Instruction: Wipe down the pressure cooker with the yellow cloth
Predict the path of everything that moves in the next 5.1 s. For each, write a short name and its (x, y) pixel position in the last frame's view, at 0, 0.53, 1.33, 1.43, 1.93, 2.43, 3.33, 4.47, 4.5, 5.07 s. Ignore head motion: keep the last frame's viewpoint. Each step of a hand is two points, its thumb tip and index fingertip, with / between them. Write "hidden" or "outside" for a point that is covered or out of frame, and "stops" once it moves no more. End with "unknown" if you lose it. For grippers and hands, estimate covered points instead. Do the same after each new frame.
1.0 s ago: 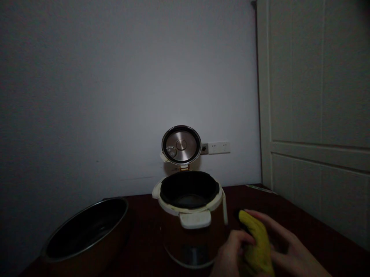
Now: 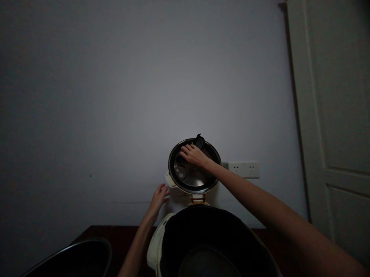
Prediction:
yellow and black cloth: (194, 147) (192, 157) (198, 150) (206, 151) (209, 171) (202, 154) (186, 154) (195, 171) (195, 170) (203, 161)
left hand: (166, 186)/(166, 183) (173, 182)/(170, 177) stops
right hand: (184, 155)/(181, 155) (194, 172)/(186, 166) (196, 157)/(192, 153) (199, 157)/(198, 155) (202, 180)/(200, 179) (195, 158)/(193, 155) (183, 166)/(177, 160) (191, 182)/(188, 180) (190, 182)/(186, 180) (204, 161)/(200, 159)

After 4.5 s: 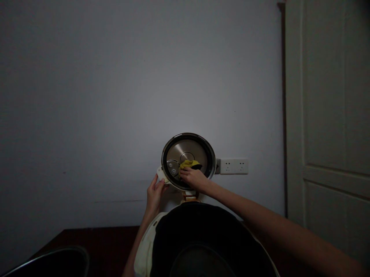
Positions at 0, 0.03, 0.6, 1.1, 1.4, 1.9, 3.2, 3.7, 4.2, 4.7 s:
yellow and black cloth: (188, 167) (188, 167) (196, 157) (175, 153) (184, 145) (198, 165) (184, 146) (199, 164) (194, 153) (187, 173)
right hand: (183, 179)/(180, 177) (183, 179)/(179, 177) (197, 158)/(193, 156) (172, 155)/(170, 152) (182, 148)/(179, 148) (197, 171)/(193, 171) (177, 152)/(173, 149) (199, 169)/(193, 165) (195, 153)/(194, 151) (184, 176)/(182, 173)

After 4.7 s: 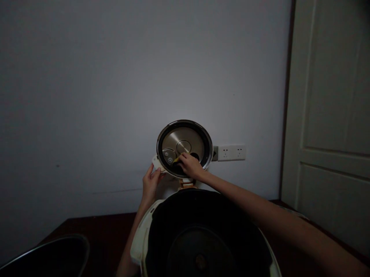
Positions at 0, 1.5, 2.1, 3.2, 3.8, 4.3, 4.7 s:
yellow and black cloth: (183, 161) (182, 151) (182, 137) (182, 135) (191, 149) (191, 156) (184, 152)
right hand: (180, 164)/(178, 161) (178, 158)/(176, 157) (175, 142)/(174, 141) (183, 135)/(181, 133) (180, 152)/(180, 149) (186, 156)/(187, 154) (175, 162)/(173, 161)

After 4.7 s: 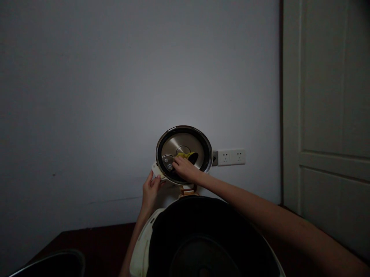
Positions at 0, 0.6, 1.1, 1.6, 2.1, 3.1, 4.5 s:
yellow and black cloth: (184, 158) (179, 143) (183, 144) (183, 139) (186, 141) (184, 163) (181, 156)
right hand: (175, 169)/(173, 167) (170, 145)/(172, 142) (175, 149)/(175, 145) (181, 139)/(182, 136) (183, 143)/(185, 141) (174, 170)/(174, 169) (168, 167)/(168, 163)

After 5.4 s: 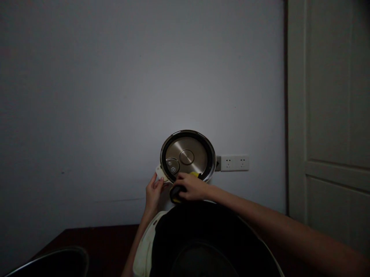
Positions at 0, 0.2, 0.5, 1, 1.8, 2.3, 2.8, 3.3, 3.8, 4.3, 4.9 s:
yellow and black cloth: (182, 187) (183, 189) (188, 190) (213, 166) (209, 173) (198, 183) (205, 138) (212, 165) (170, 150) (161, 150) (175, 181)
right hand: (180, 193)/(174, 187) (179, 207)/(175, 185) (192, 200)/(185, 187) (220, 184)/(208, 176) (204, 186)/(203, 181) (200, 188)/(193, 186) (213, 149)/(208, 154) (211, 177)/(208, 176) (175, 140)/(173, 137) (154, 157)/(163, 150) (183, 184)/(173, 182)

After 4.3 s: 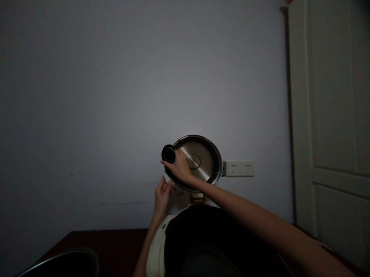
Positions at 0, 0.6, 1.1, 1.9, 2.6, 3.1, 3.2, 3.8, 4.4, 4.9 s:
yellow and black cloth: (169, 154) (183, 185) (209, 183) (190, 145) (210, 185) (212, 146) (220, 139) (199, 196) (205, 195) (213, 183)
right hand: (163, 161)/(171, 153) (190, 188)/(180, 186) (214, 179)/(205, 182) (194, 142)/(189, 141) (217, 182)/(214, 182) (217, 148)/(211, 145) (215, 148)/(211, 148) (206, 196)/(197, 191) (210, 193)/(199, 192) unknown

